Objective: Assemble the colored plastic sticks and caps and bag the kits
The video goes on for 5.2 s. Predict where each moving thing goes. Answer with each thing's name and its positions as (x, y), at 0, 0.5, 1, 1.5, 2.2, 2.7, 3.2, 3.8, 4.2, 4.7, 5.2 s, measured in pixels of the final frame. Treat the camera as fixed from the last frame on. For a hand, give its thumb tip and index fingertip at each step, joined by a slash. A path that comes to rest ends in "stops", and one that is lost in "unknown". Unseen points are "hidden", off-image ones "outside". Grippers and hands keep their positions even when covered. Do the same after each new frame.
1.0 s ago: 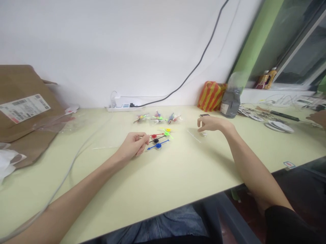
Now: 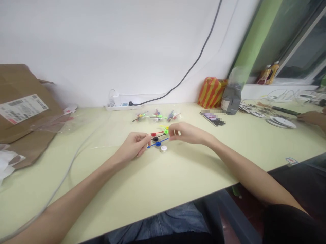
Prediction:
white arrow stick: (195, 135) (195, 135) (171, 153) (159, 139) (163, 145) stops
left hand: (153, 136)/(151, 147) (156, 140)/(160, 148) (162, 147)/(164, 146) (155, 137)/(149, 145) (157, 147)/(145, 155) (155, 150)/(148, 156) (158, 147)/(150, 155) (159, 148)/(151, 156) (157, 150)/(149, 156) (157, 148)/(150, 155) (158, 145)/(150, 154)
right hand: (170, 139)/(173, 139) (195, 133)/(195, 134) (171, 155)/(173, 154) (166, 141)/(169, 147) (174, 146)/(180, 148) (175, 146)/(181, 148) (175, 145)/(182, 146) (174, 146)/(181, 148) (175, 148)/(181, 148) (176, 147)/(182, 146) (174, 144)/(183, 145)

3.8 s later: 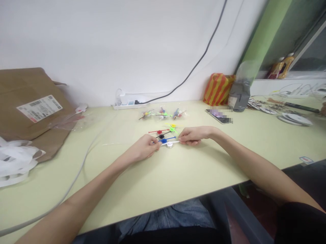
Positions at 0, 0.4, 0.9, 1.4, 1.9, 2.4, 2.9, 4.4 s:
white arrow stick: (170, 142) (170, 143) (169, 143) (170, 141) (171, 143) (169, 143) (173, 142) (165, 146)
right hand: (179, 143)/(187, 145) (181, 145)/(186, 145) (181, 144)/(188, 143) (179, 141)/(189, 142) (180, 144)/(188, 142) (179, 142)/(188, 144) (177, 131)/(177, 133) (169, 146)/(167, 150)

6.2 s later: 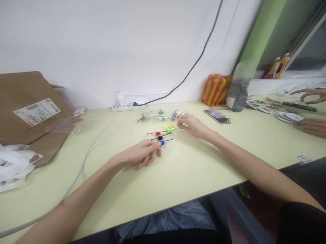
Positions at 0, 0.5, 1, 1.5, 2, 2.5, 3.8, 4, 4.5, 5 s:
white arrow stick: (178, 126) (175, 132) stops
clear plastic bag: (113, 138) (113, 138) (113, 138) (113, 138) (118, 136) (123, 133) (140, 131) (140, 133) (150, 133) (152, 131)
left hand: (162, 144)/(159, 158) (163, 144)/(159, 157) (162, 145)/(159, 158) (153, 140)/(147, 149) (126, 130)/(120, 123) (129, 132)/(123, 124) (146, 132)/(153, 131) (152, 137)/(161, 132) (137, 133)/(157, 120) (152, 138)/(160, 118)
right hand: (180, 126)/(179, 129) (176, 129)/(175, 132) (185, 115)/(179, 109) (183, 121)/(179, 114) (180, 122)/(176, 118) (174, 125)/(174, 116) (169, 135)/(159, 124) (162, 144)/(154, 141) (166, 140)/(157, 139) (163, 147)/(150, 145)

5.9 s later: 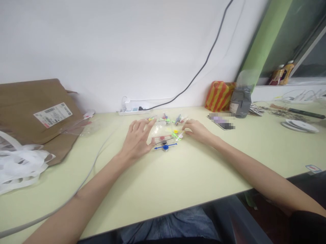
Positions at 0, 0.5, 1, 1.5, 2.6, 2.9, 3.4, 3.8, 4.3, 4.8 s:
white plastic cap: (181, 136) (182, 136) (181, 128) (155, 140) hidden hidden hidden hidden hidden hidden
white arrow stick: (180, 136) (182, 135) (181, 125) (156, 138) hidden hidden hidden hidden hidden hidden
yellow stick with cap: (176, 131) (176, 131) (176, 131) hidden (179, 113) (167, 126) (153, 137) (146, 139) (147, 140) (154, 145)
green stick with cap: (175, 136) (175, 136) (175, 136) (175, 136) (175, 136) (175, 136) (175, 136) (174, 136) (183, 113) (162, 137)
clear plastic bag: (159, 131) (159, 131) (159, 131) (158, 132) (156, 129) (157, 130) (159, 130) (157, 129) (158, 132) (162, 137)
left hand: (154, 137)/(158, 120) (152, 137)/(155, 120) (153, 137)/(155, 120) (158, 138)/(156, 120) (152, 137)/(149, 121) (153, 137)/(153, 121) (155, 138)/(153, 120) (153, 137)/(150, 119) (151, 139)/(153, 122) (161, 141)/(163, 125)
right hand: (186, 132)/(183, 132) (188, 131)/(187, 134) (187, 123)/(186, 125) (173, 142)/(158, 136) (191, 117)/(190, 119) (183, 125)/(181, 127) (179, 129)/(173, 128) (181, 139)/(184, 140) (196, 113)/(195, 115) (174, 137)/(175, 141)

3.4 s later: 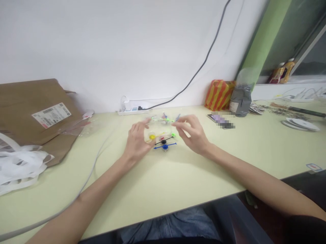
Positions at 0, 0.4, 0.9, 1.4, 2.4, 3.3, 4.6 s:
yellow stick with cap: (152, 137) (146, 139) (147, 140) (153, 145) hidden (149, 142) (131, 130)
green stick with cap: (173, 136) (173, 135) (182, 112) (162, 137) (148, 138) (149, 137) (132, 125)
black stick with cap: (164, 142) (164, 142) (164, 142) (164, 142) (163, 142) (171, 126) (140, 118)
clear plastic bag: (158, 129) (156, 129) (157, 132) (162, 137) (159, 132) (159, 132) (131, 117)
left hand: (154, 137)/(153, 120) (152, 137)/(149, 119) (150, 139)/(152, 122) (160, 141)/(163, 125) (150, 139)/(152, 122) (151, 140)/(153, 121) (140, 125)/(138, 122)
right hand: (179, 129)/(172, 127) (180, 139)/(183, 140) (195, 112)/(194, 114) (173, 137)/(174, 141) (173, 138)/(172, 138) (186, 123)/(183, 125) (170, 137)/(167, 130)

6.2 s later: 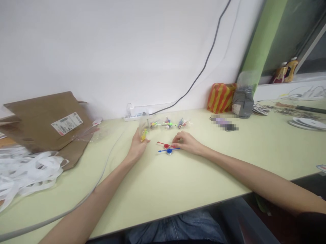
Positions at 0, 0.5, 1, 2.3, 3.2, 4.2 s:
yellow stick with cap: hidden (146, 137) (146, 138) (156, 145) (144, 135) (161, 147)
green stick with cap: hidden hidden hidden (159, 139) (148, 134) hidden
black stick with cap: hidden (151, 124) hidden hidden (154, 130) hidden
red stick with cap: (167, 146) (166, 145) (168, 145) (167, 139) (148, 129) hidden
blue stick with cap: (169, 151) (169, 151) (169, 151) (169, 151) (174, 148) (167, 141)
clear plastic bag: hidden (149, 127) (149, 127) (164, 141) (147, 126) (167, 143)
right hand: (171, 145)/(173, 145) (168, 147)/(171, 146) (168, 154)/(167, 152) (176, 140)/(173, 142) (177, 142)/(175, 145) (173, 144)/(181, 148)

